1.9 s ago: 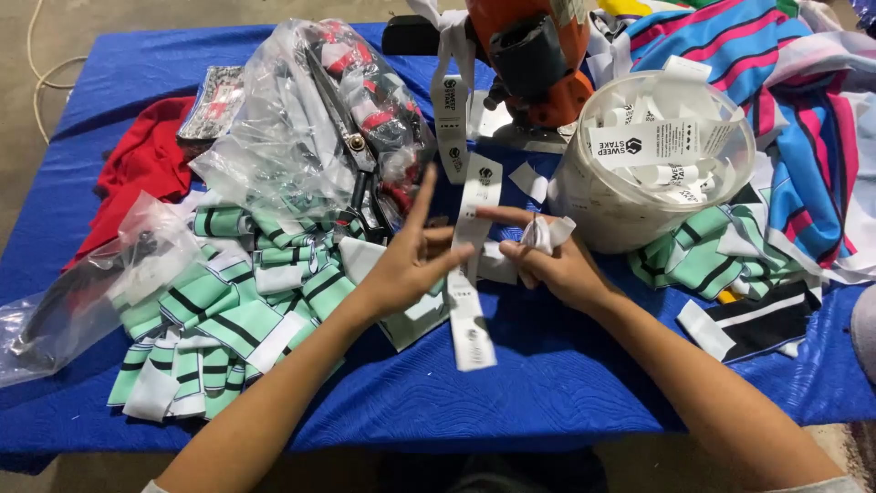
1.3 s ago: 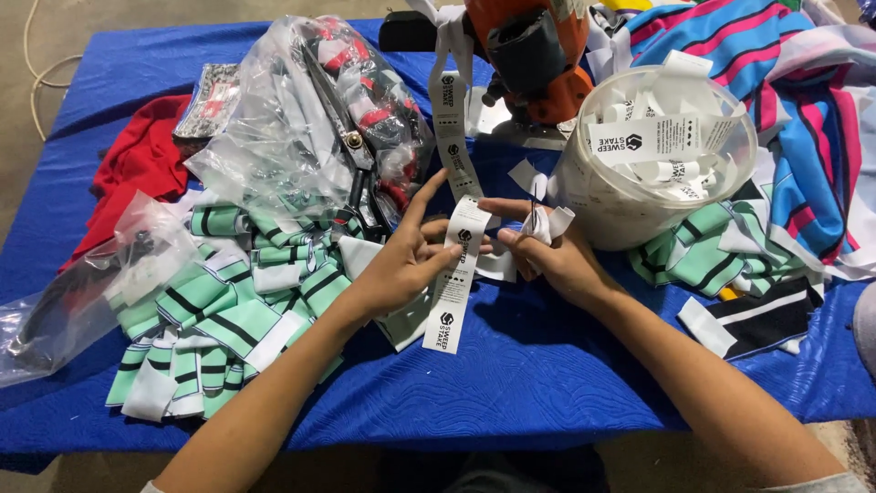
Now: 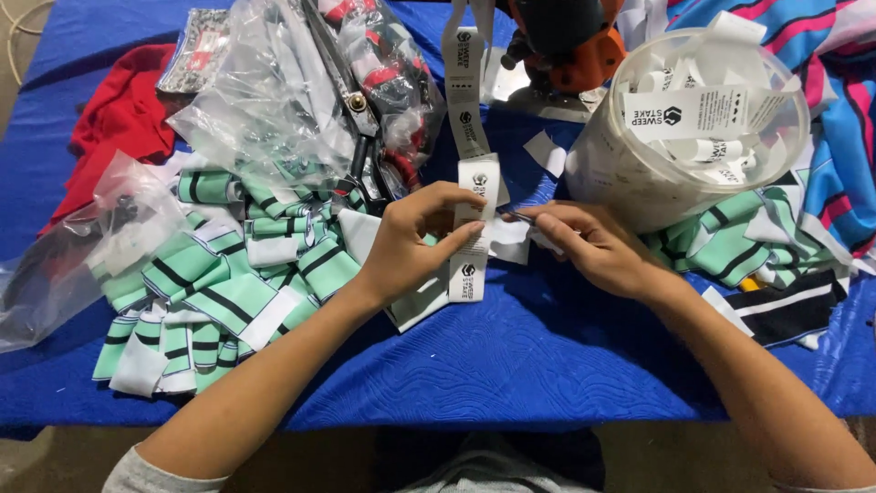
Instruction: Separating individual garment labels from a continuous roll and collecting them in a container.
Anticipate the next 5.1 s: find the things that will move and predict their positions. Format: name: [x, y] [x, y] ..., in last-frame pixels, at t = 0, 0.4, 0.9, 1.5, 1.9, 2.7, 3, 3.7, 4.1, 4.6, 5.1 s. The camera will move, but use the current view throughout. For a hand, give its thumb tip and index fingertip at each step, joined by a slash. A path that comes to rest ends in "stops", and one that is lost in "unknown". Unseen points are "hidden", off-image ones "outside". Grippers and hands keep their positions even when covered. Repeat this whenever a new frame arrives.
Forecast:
long white printed label ribbon: [476, 171] [500, 184] stops
thread snips with white wrapped handle: [537, 227] [528, 251] [525, 258] stops
left hand: [479, 225]/[485, 200] [497, 261]/[513, 223] [497, 270]/[516, 228] [495, 269]/[514, 225] [498, 269]/[514, 225] [499, 270]/[515, 225] [498, 270]/[515, 225] [499, 273]/[518, 231] stops
right hand: [539, 218]/[512, 218] [525, 254]/[502, 255] [516, 258]/[497, 263] [519, 259]/[498, 262] [519, 258]/[496, 256] [519, 261]/[497, 254] [518, 260]/[496, 252] [517, 261]/[496, 247] [516, 261]/[498, 256] [515, 261]/[503, 272] [512, 260]/[521, 289]

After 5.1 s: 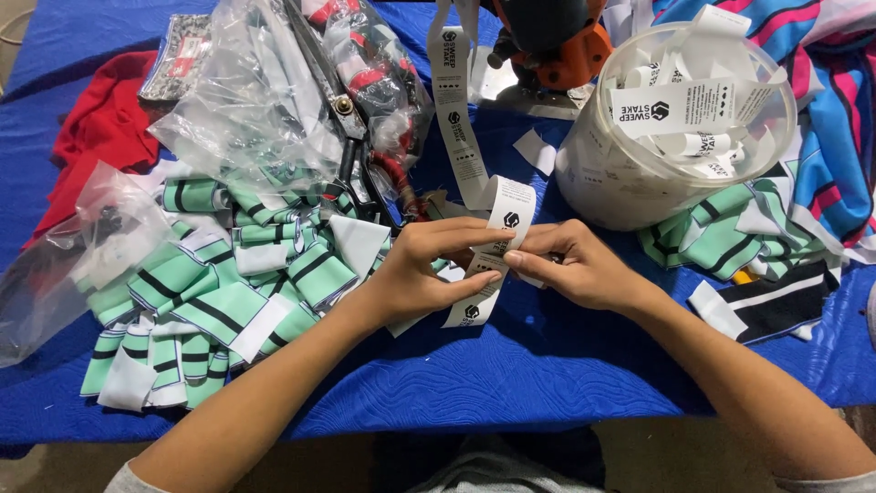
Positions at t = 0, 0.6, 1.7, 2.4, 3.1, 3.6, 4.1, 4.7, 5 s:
long white printed label ribbon: [495, 188] [497, 188] [469, 163] [474, 155] [479, 169] [462, 170] [461, 170] [445, 184] [450, 181]
thread snips with white wrapped handle: [517, 262] [519, 262] [533, 236] [546, 227] stops
cut white garment label: hidden hidden [469, 261] [694, 189] [723, 167] [743, 153] stops
left hand: [496, 277]/[514, 234] [498, 278]/[516, 234] [483, 244]/[482, 186] [472, 227]/[477, 203] [516, 325]/[538, 295] [504, 294]/[500, 259] [480, 245]/[477, 191] [429, 184]/[424, 162] [447, 202]/[429, 155]
right hand: [505, 260]/[515, 290] [499, 261]/[521, 294] [513, 241]/[501, 201] [712, 178]/[730, 173] [717, 166]/[698, 167] [535, 248]/[505, 261] [513, 267]/[521, 251] [498, 347]/[509, 330] [511, 269]/[530, 278]

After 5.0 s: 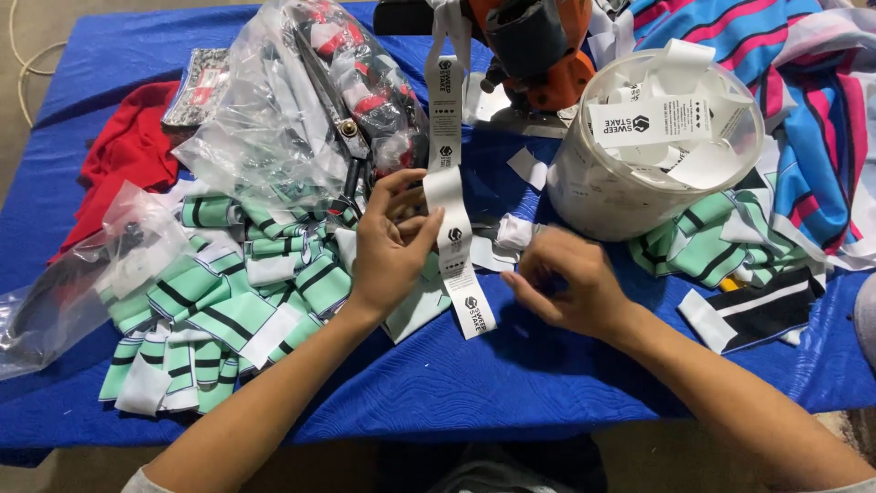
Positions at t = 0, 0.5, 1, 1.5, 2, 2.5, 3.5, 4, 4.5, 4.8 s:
long white printed label ribbon: [445, 194] [465, 188] [481, 200] [477, 202] [459, 198] [489, 198] stops
thread snips with white wrapped handle: [513, 233] [529, 225] [559, 241] [555, 269] [521, 249] [515, 259] stops
left hand: [443, 214]/[425, 171] [472, 259]/[459, 189] [502, 319]/[506, 247] [490, 272]/[488, 244] [464, 240]/[464, 217] [486, 269]/[499, 232] stops
right hand: [503, 276]/[522, 284] [538, 229]/[535, 210] [512, 249]/[509, 244] [504, 282]/[505, 278] [534, 231]/[491, 244] [515, 258]/[491, 251] [511, 264]/[490, 249] stops

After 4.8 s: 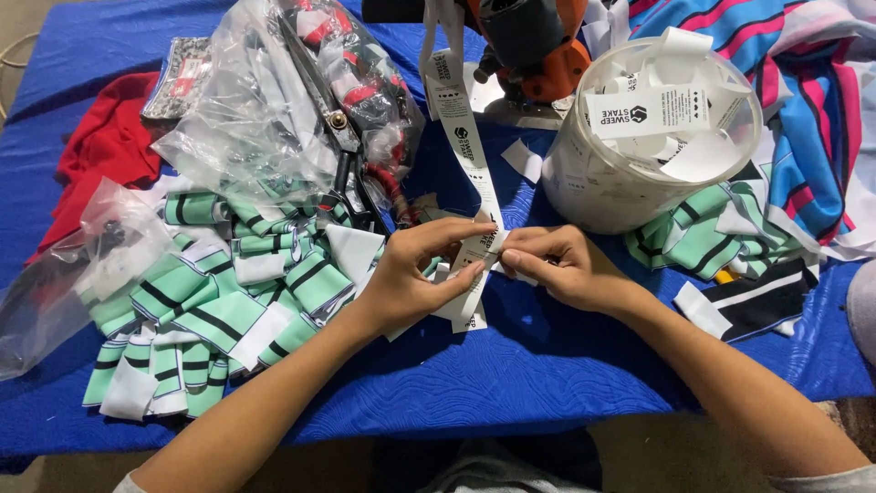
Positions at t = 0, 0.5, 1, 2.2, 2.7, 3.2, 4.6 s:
long white printed label ribbon: [483, 192] [483, 191] [483, 192] [483, 192] [485, 193] [484, 192] [442, 145]
thread snips with white wrapped handle: [506, 260] [510, 264] [510, 264] [509, 266] [508, 266] [507, 265] [544, 244]
left hand: [478, 267]/[493, 225] [482, 267]/[495, 225] [483, 269]/[496, 228] [486, 264]/[500, 224] [484, 267]/[498, 224] [484, 267]/[498, 224] [466, 235]/[455, 183]
right hand: [505, 257]/[486, 248] [503, 259]/[483, 248] [501, 255]/[480, 245] [491, 253]/[477, 264] [490, 251]/[489, 277] [490, 250]/[498, 280] [492, 252]/[485, 253]

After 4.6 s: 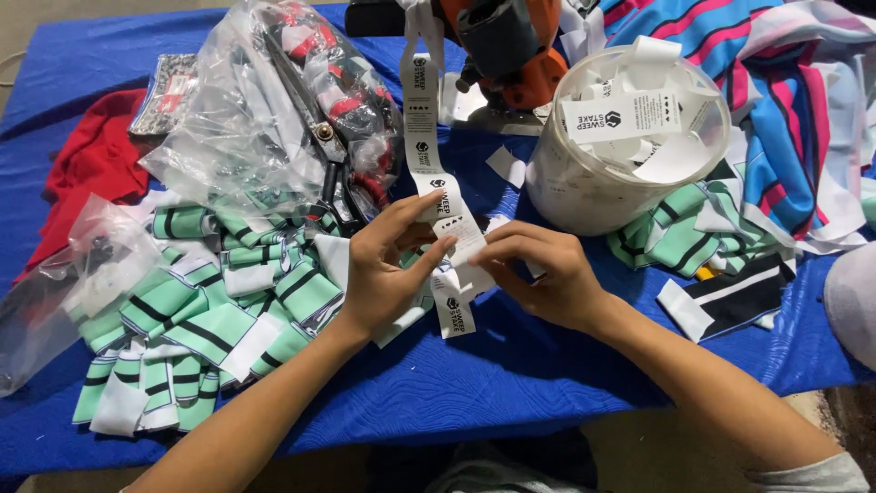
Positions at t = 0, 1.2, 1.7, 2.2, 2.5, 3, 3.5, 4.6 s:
cut white garment label: [461, 246] [479, 252] [477, 244] [480, 220] [478, 218] [478, 217] [461, 269] [487, 229]
left hand: [451, 240]/[439, 189] [475, 262]/[464, 274] [469, 266]/[463, 268] [464, 236]/[462, 240] [453, 235]/[451, 230] [450, 235]/[457, 226] [454, 256]/[465, 246] [460, 247]/[463, 242]
right hand: [477, 255]/[469, 257] [498, 243]/[493, 236] [504, 242]/[497, 217] [524, 200]/[503, 205] [529, 195]/[498, 204] [529, 195]/[508, 206] [475, 273]/[473, 239] [508, 218]/[499, 221]

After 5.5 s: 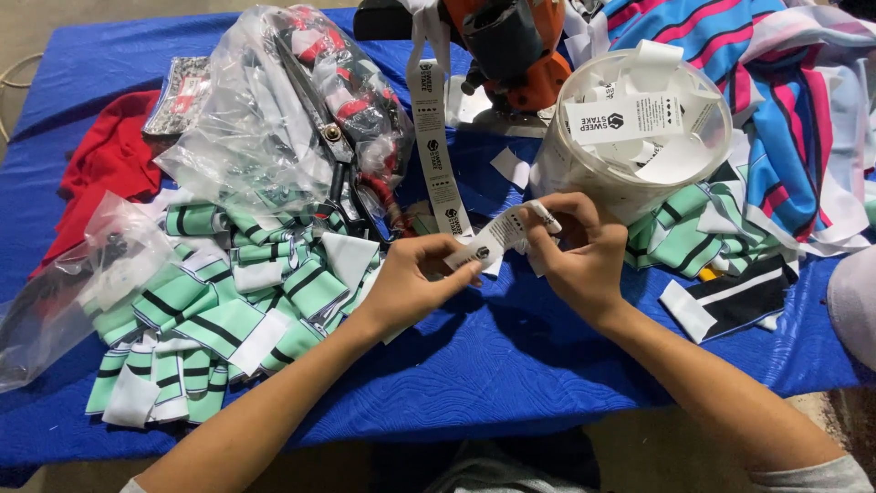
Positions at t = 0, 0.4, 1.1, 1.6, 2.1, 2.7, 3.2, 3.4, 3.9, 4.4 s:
long white printed label ribbon: [435, 156] [435, 156] [435, 156] [435, 156] [435, 156] [435, 156] [435, 156] [435, 156] [443, 151] [456, 187]
thread snips with white wrapped handle: [529, 239] [529, 239] [529, 239] [529, 239] [529, 239] [529, 239] [529, 239] [529, 239] [512, 207] [522, 224]
cut white garment label: [501, 236] [479, 247] [476, 232] [529, 261] [654, 166] [631, 172] [630, 158] stops
left hand: [483, 266]/[479, 265] [484, 271]/[486, 263] [472, 248]/[489, 238] [503, 249]/[534, 238] [631, 162]/[636, 164] [651, 193]/[616, 181] [616, 163]/[598, 138] [486, 185]/[467, 185] [450, 233]/[456, 224] [477, 305]/[473, 265]
right hand: [519, 214]/[527, 205] [480, 256]/[486, 244] [478, 264]/[473, 246] [535, 259]/[531, 256] [670, 188]/[675, 141] [646, 200]/[645, 180] [712, 179]/[693, 159] [531, 259]/[537, 230] [520, 218]/[513, 196] [485, 239]/[487, 240]

